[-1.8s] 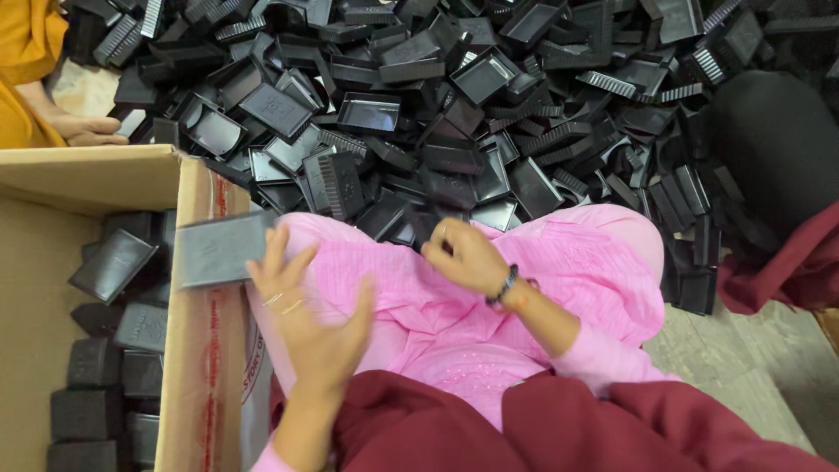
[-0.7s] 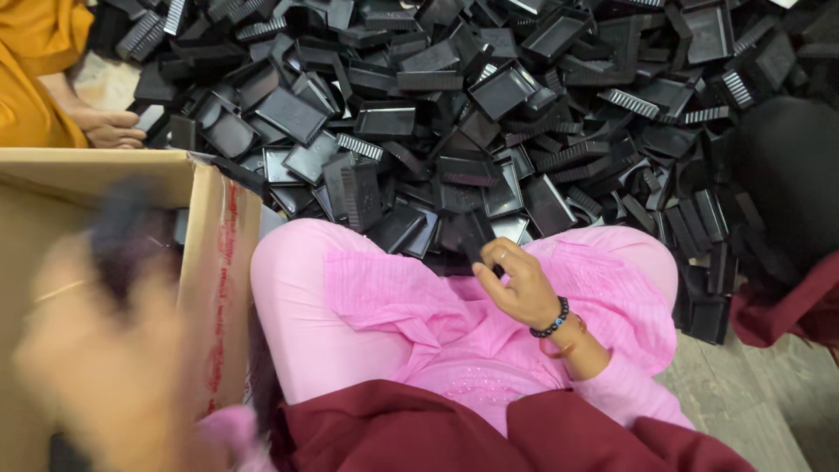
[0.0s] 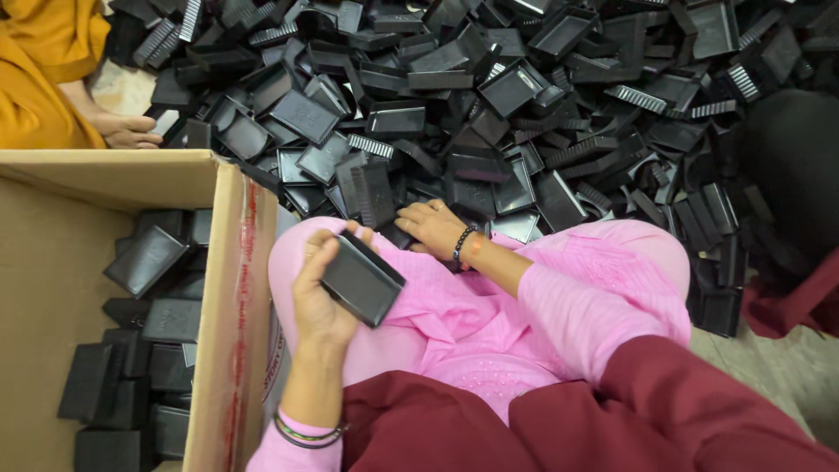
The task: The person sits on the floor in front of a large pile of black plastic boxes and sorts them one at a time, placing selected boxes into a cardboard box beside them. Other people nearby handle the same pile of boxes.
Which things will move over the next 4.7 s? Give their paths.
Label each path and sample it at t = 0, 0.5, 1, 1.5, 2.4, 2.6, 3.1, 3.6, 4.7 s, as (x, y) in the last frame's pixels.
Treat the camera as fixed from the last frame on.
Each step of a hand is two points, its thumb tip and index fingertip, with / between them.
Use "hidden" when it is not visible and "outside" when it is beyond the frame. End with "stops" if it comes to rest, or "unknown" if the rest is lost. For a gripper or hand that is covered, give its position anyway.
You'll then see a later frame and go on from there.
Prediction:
black plastic box tray: (361, 278) (432, 283) (415, 270) (375, 296) hidden hidden hidden hidden hidden
black plastic box lid: (399, 232) (445, 252) (429, 262) (375, 292) hidden hidden hidden hidden hidden
black plastic box tray: hidden hidden hidden hidden (412, 273) (349, 277) (418, 282) (433, 282) (211, 292)
black plastic box lid: hidden hidden hidden (461, 258) (461, 258) (451, 247) (460, 257) (454, 258) (211, 284)
left hand: (331, 249)/(326, 237) (430, 233)/(437, 218) (360, 235)/(402, 213) (387, 287)/(367, 244) (396, 234)/(407, 210) (310, 240)/(327, 227) (386, 228)/(411, 233) (436, 238)/(435, 227) (157, 289)/(181, 242)
right hand: (410, 239)/(400, 220) (440, 275)/(436, 236) (425, 294)/(432, 249) (411, 297)/(406, 275) (464, 228)/(468, 207) (432, 265)/(446, 226) (468, 276)/(485, 233) (445, 281)/(456, 235) (424, 221)/(433, 197)

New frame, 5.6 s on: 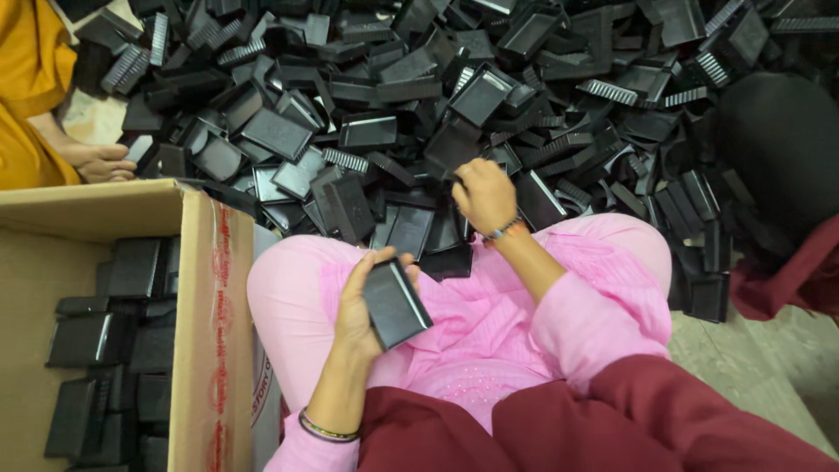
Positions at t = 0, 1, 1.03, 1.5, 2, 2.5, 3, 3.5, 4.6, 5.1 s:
black plastic box tray: (396, 303) (405, 268) (404, 269) (121, 304) hidden hidden hidden hidden hidden hidden
black plastic box lid: (469, 184) (408, 262) (408, 266) (119, 299) (147, 258) stops
black plastic box tray: hidden hidden hidden hidden (417, 273) (418, 303) (427, 292) (405, 275) hidden hidden
black plastic box lid: hidden hidden hidden hidden hidden (488, 201) (433, 234) (410, 270) (151, 295) (151, 295)
black plastic box tray: hidden hidden hidden hidden hidden hidden hidden hidden (398, 263) (415, 296)
left hand: (371, 253)/(390, 250) (405, 243)/(388, 213) (402, 249)/(386, 218) (109, 338)/(179, 272) (390, 248)/(414, 251) (401, 252)/(414, 257) (401, 224)/(430, 221) (342, 229)/(393, 227) (374, 228)/(369, 204) (389, 257)/(400, 248)
right hand: (455, 187)/(457, 178) (424, 306)/(430, 255) (427, 303)/(429, 255) (414, 206)/(421, 187) (432, 309)/(432, 284) (485, 215)/(492, 218) (441, 274)/(453, 216) (422, 323)/(426, 264) (414, 250)/(418, 245) (395, 153)/(390, 134)

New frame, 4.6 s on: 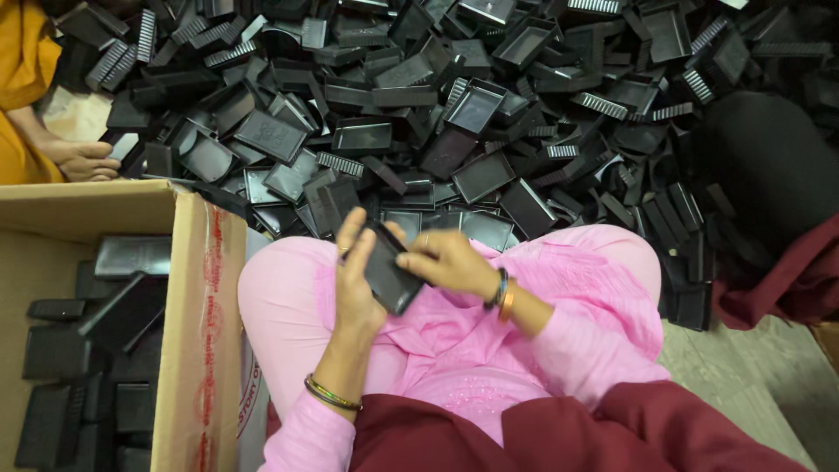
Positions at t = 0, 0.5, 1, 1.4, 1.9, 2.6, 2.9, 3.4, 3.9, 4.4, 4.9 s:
black plastic box tray: (389, 269) (406, 303) (380, 283) (373, 286) (406, 281) (406, 254) (405, 254) (394, 266) (347, 294) hidden hidden
black plastic box lid: hidden (402, 165) (448, 235) (443, 239) (414, 265) (410, 250) (409, 251) (398, 263) (349, 292) outside outside
black plastic box tray: hidden hidden hidden hidden hidden hidden hidden hidden (447, 237) (379, 275) (333, 303)
left hand: (367, 233)/(362, 209) (381, 263)/(392, 254) (335, 239)/(366, 238) (307, 249)/(366, 235) (355, 245)/(392, 223) (425, 289)/(412, 268) (415, 286)/(412, 271) (387, 258)/(382, 278) (336, 283)/(329, 299) (366, 274)/(352, 254) (268, 274)/(313, 245)
right hand: (406, 256)/(410, 251) (387, 158)/(383, 140) (466, 267)/(457, 234) (441, 248)/(446, 219) (404, 289)/(411, 247) (442, 264)/(428, 250) (437, 265)/(428, 251) (425, 284)/(422, 262) (402, 297)/(395, 289) (406, 295)/(408, 290) (341, 218)/(365, 177)

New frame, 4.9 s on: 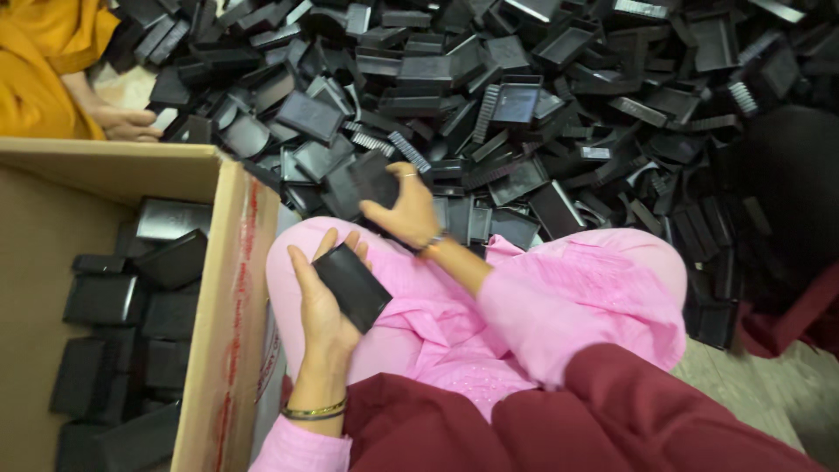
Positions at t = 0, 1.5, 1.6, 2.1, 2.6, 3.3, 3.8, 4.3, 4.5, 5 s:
black ribbed box lid: (371, 184) (168, 294) (168, 294) (168, 294) (168, 294) (168, 294) hidden hidden hidden hidden
black plastic box tray: hidden (416, 210) (393, 264) (356, 292) (434, 287) (418, 265) (295, 274) hidden hidden hidden
black plastic box lid: hidden hidden hidden (445, 185) (450, 235) (425, 265) (295, 271) hidden hidden hidden
black plastic box tray: hidden hidden hidden hidden (485, 201) (485, 201) (485, 201) (403, 298) (371, 276) (432, 319)
black plastic box lid: hidden hidden hidden hidden hidden (428, 215) (428, 215) (428, 215) (425, 217) (441, 270)
left hand: (292, 251)/(336, 228) (377, 254)/(359, 221) (370, 240)/(369, 212) (342, 259)/(336, 248) (442, 233)/(445, 232) (422, 246)/(405, 215) (288, 259)/(248, 212) (393, 250)/(371, 221) (347, 239)/(341, 208) (414, 237)/(442, 246)
right hand: (365, 205)/(393, 167) (453, 215)/(453, 200) (420, 271)/(419, 256) (444, 204)/(445, 192) (453, 269)/(480, 215) (427, 310)/(437, 249) (435, 231)/(440, 223) (409, 292)/(406, 282) (408, 239)/(419, 193) (451, 318)/(440, 254)

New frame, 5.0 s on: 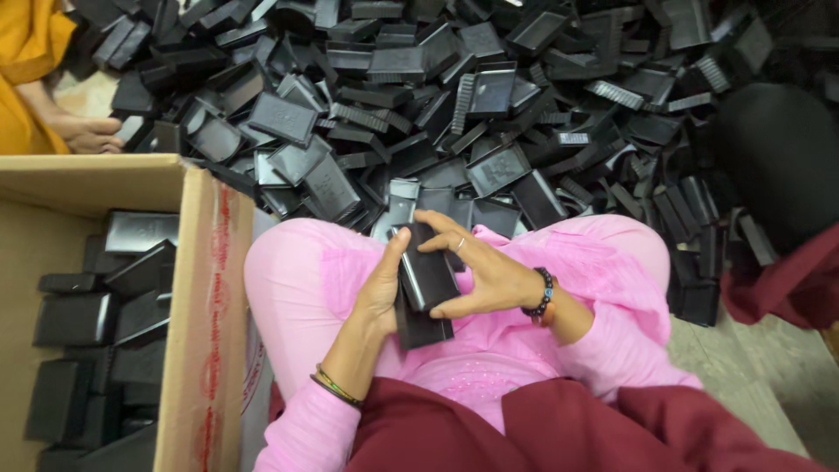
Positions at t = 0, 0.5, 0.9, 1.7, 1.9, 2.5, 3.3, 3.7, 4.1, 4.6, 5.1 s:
black plastic box tray: (422, 315) (403, 269) (401, 268) (209, 298) (69, 327) hidden hidden hidden hidden hidden hidden
black plastic box lid: (426, 266) (414, 259) (412, 260) (209, 292) (69, 321) hidden hidden hidden hidden hidden hidden
black plastic box tray: hidden (433, 212) (433, 212) (435, 211) (435, 211) (372, 259) (396, 253) (403, 261) (391, 266) (77, 313) hidden
black ribbed box lid: (498, 170) (498, 170) (498, 170) (498, 170) (498, 170) (496, 168) (450, 199) (411, 250) (395, 261) (80, 309) (66, 279)
black plastic box tray: hidden hidden hidden hidden hidden hidden hidden (443, 216) (443, 216) (438, 218) (371, 203)
left hand: (398, 233)/(427, 241) (331, 230)/(377, 201) (331, 232)/(377, 198) (209, 280)/(208, 246) (71, 319)/(140, 254) (337, 224)/(364, 213) (344, 211)/(395, 204) (356, 212)/(398, 206) (335, 225)/(365, 233) (122, 329)/(107, 324) (374, 179)/(356, 170)
right hand: (439, 313)/(425, 249) (419, 294)/(416, 241) (420, 299)/(417, 246) (413, 223)/(425, 222) (435, 201)/(457, 197) (495, 182)/(493, 179) (441, 232)/(451, 193) (416, 277)/(417, 236) (407, 309)/(410, 277) (445, 227)/(459, 204) (442, 155)/(452, 152)

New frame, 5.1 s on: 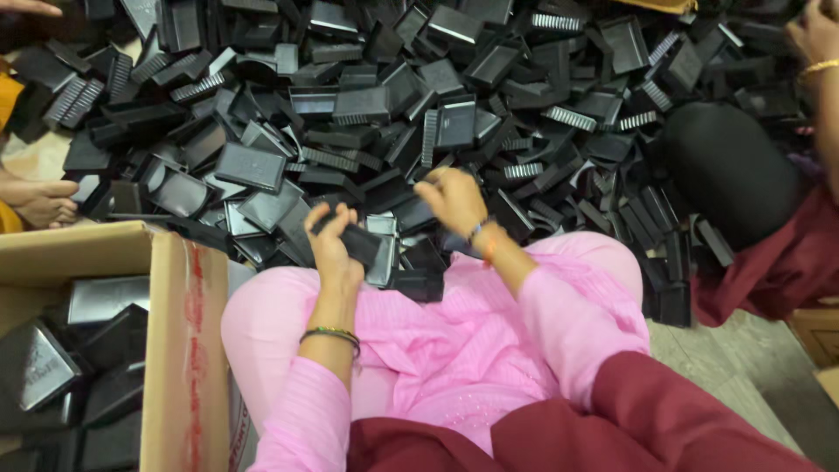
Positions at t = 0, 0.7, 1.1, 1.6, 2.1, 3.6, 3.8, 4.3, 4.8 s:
black plastic box tray: (349, 240) (399, 265) (409, 255) (410, 256) (402, 260) hidden hidden hidden hidden
black ribbed box lid: (422, 207) (413, 223) (407, 240) (404, 248) (398, 255) (119, 364) stops
black plastic box tray: hidden hidden hidden hidden hidden (278, 316) (305, 319) (401, 294) (373, 298)
black ribbed box lid: hidden (313, 232) (313, 232) (313, 232) (313, 232) (308, 226) (350, 216) (424, 270) (380, 293)
left hand: (349, 215)/(331, 207) (409, 215)/(414, 217) (354, 201)/(397, 194) (360, 199)/(409, 206) (352, 203)/(394, 215) (266, 296)/(227, 274) (241, 298)/(273, 275) (353, 249)/(394, 236) (316, 258)/(363, 250)
right hand: (415, 185)/(425, 181) (420, 260)/(439, 212) (417, 263)/(417, 224) (419, 273)/(418, 233) (406, 293)/(407, 243) (308, 252)/(300, 202) (352, 241)/(347, 194) (430, 277)/(424, 244) (400, 335)/(398, 284)

